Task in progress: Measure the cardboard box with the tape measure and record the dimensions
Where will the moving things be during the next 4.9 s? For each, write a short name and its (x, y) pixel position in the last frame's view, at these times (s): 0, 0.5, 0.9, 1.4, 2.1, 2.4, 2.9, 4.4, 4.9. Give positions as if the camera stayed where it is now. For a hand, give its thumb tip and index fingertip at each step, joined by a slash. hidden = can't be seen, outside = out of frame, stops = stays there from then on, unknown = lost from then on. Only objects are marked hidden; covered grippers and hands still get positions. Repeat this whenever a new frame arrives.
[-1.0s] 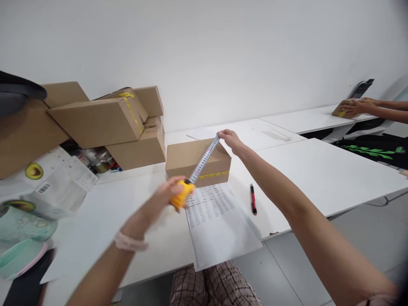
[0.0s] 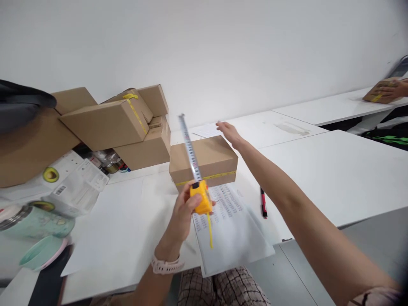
yellow tape measure: (201, 197) (163, 175) (197, 188) (220, 204) (224, 209) (224, 209) (224, 277) (184, 159) (184, 160)
cardboard box with yellow tape stripe: (203, 163) (201, 165) (197, 153) (196, 152) (196, 153) (195, 154) (197, 173) (199, 170) (199, 170)
left hand: (202, 191)/(202, 183) (164, 173)/(163, 168) (201, 188)/(196, 176) (225, 203)/(220, 194) (228, 208)/(222, 196) (227, 210)/(221, 198) (232, 293)/(220, 249) (196, 177)/(194, 165) (231, 239)/(238, 220)
right hand: (218, 122)/(216, 128) (226, 136)/(225, 142) (212, 122)/(211, 132) (201, 122)/(209, 132) (201, 125)/(209, 131) (201, 123)/(210, 132) (224, 170)/(222, 168) (271, 198)/(264, 191) (249, 204)/(241, 204)

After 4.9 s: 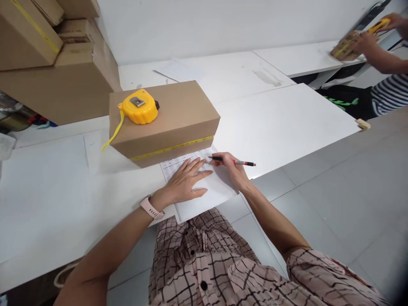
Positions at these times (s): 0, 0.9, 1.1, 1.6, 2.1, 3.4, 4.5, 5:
red and black pen: (233, 161) (225, 158) (225, 159) (225, 158) (225, 158) (227, 157) (234, 154) (234, 154)
left hand: (204, 189)/(210, 172) (205, 191)/(211, 172) (205, 190)/(211, 172) (205, 191)/(211, 172) (205, 191)/(211, 172) (205, 191)/(211, 173) (199, 178)/(204, 171) (156, 115)/(117, 79)
right hand: (224, 156)/(215, 157) (210, 163)/(218, 168) (209, 163)/(217, 168) (210, 164)/(218, 168) (211, 163)/(218, 167) (213, 161)/(220, 166) (247, 149)/(238, 138) (250, 142)/(244, 136)

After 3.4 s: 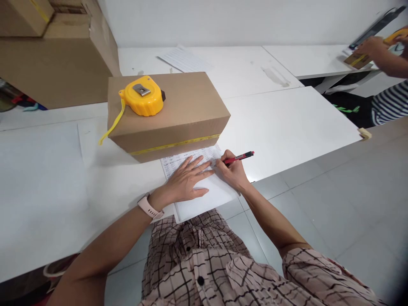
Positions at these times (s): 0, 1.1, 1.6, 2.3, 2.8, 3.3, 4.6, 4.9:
yellow tape measure: (143, 96) (143, 96) (143, 92) (99, 99) (58, 101) (75, 100) (75, 97) (66, 105)
red and black pen: (235, 159) (244, 159) stops
left hand: (206, 190)/(213, 172) (202, 178)/(208, 170) (162, 107)/(119, 60) (74, 72)/(82, 71) (40, 80)/(63, 91) (57, 76)/(79, 88) (61, 74)/(80, 88) (47, 90)/(71, 91)
right hand: (216, 160)/(224, 166) (252, 150)/(243, 138) (256, 143)/(251, 136) (252, 65)/(251, 74) (204, 88)/(202, 96) (205, 90)/(205, 89) (210, 94)/(209, 92) (213, 82)/(215, 83)

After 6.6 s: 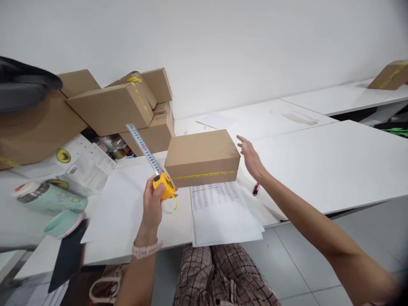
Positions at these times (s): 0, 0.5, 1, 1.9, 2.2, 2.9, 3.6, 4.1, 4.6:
yellow tape measure: (164, 186) (160, 156) (216, 198) (219, 198) (210, 226) (225, 269) (184, 143) stops
cardboard box with yellow tape stripe: (203, 158) (202, 147) (200, 149) (198, 149) (197, 159) (199, 155) stops
red and black pen: (256, 189) (256, 189) (256, 189) (256, 189) (255, 187) (253, 183) (264, 189) (284, 197) (261, 190)
left hand: (164, 183)/(161, 177) (162, 150)/(160, 147) (221, 195)/(218, 185) (225, 199)/(218, 186) (217, 231)/(208, 209) (233, 289)/(221, 229) (196, 149)/(189, 132) (235, 232)/(241, 205) (237, 228)/(242, 202)
right hand: (243, 143)/(236, 137) (217, 117)/(217, 126) (209, 116)/(212, 126) (205, 117)/(210, 121) (212, 128)/(214, 132) (248, 191)/(242, 199) (261, 178)/(260, 175) (270, 189)/(273, 191) (240, 191)/(244, 194)

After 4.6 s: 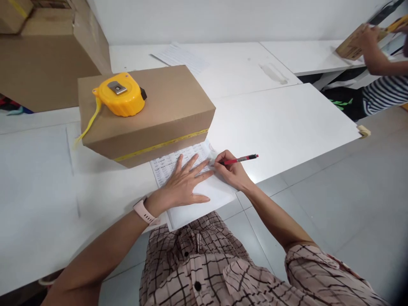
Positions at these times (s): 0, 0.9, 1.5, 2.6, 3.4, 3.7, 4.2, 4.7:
red and black pen: (236, 160) (233, 160) (235, 159) (235, 159) (236, 158) (238, 156) (236, 155) (228, 154)
left hand: (208, 199)/(213, 172) (208, 199)/(214, 172) (208, 199)/(214, 171) (208, 199)/(214, 172) (208, 199)/(213, 172) (209, 199)/(214, 172) (204, 196)/(208, 174) (108, 216)/(111, 212)
right hand: (213, 163)/(217, 165) (212, 163)/(220, 167) (214, 163)/(221, 167) (215, 162)/(222, 166) (217, 161)/(223, 165) (216, 161)/(224, 166) (238, 152)/(230, 142) (240, 146)/(235, 135)

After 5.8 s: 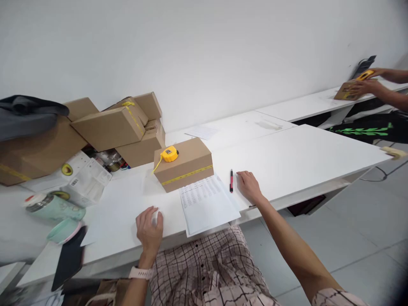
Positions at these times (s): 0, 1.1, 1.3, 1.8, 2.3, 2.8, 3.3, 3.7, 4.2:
yellow tape measure: (170, 154) (188, 195) (182, 195) (134, 161) (146, 162) (185, 200) (197, 185) (185, 183) (154, 183)
left hand: (158, 211)/(159, 209) (184, 189)/(187, 180) (178, 190)/(178, 179) (130, 154)/(135, 157) (142, 156)/(146, 159) (176, 186)/(186, 176) (184, 169)/(194, 171) (183, 176)/(184, 172) (155, 177)/(152, 173)
right hand: (241, 176)/(236, 174) (198, 172)/(191, 182) (190, 178)/(189, 182) (203, 137)/(204, 135) (200, 144)/(206, 148) (191, 129)/(194, 133) (178, 142)/(182, 146) (184, 125)/(183, 131) (199, 145)/(204, 138)

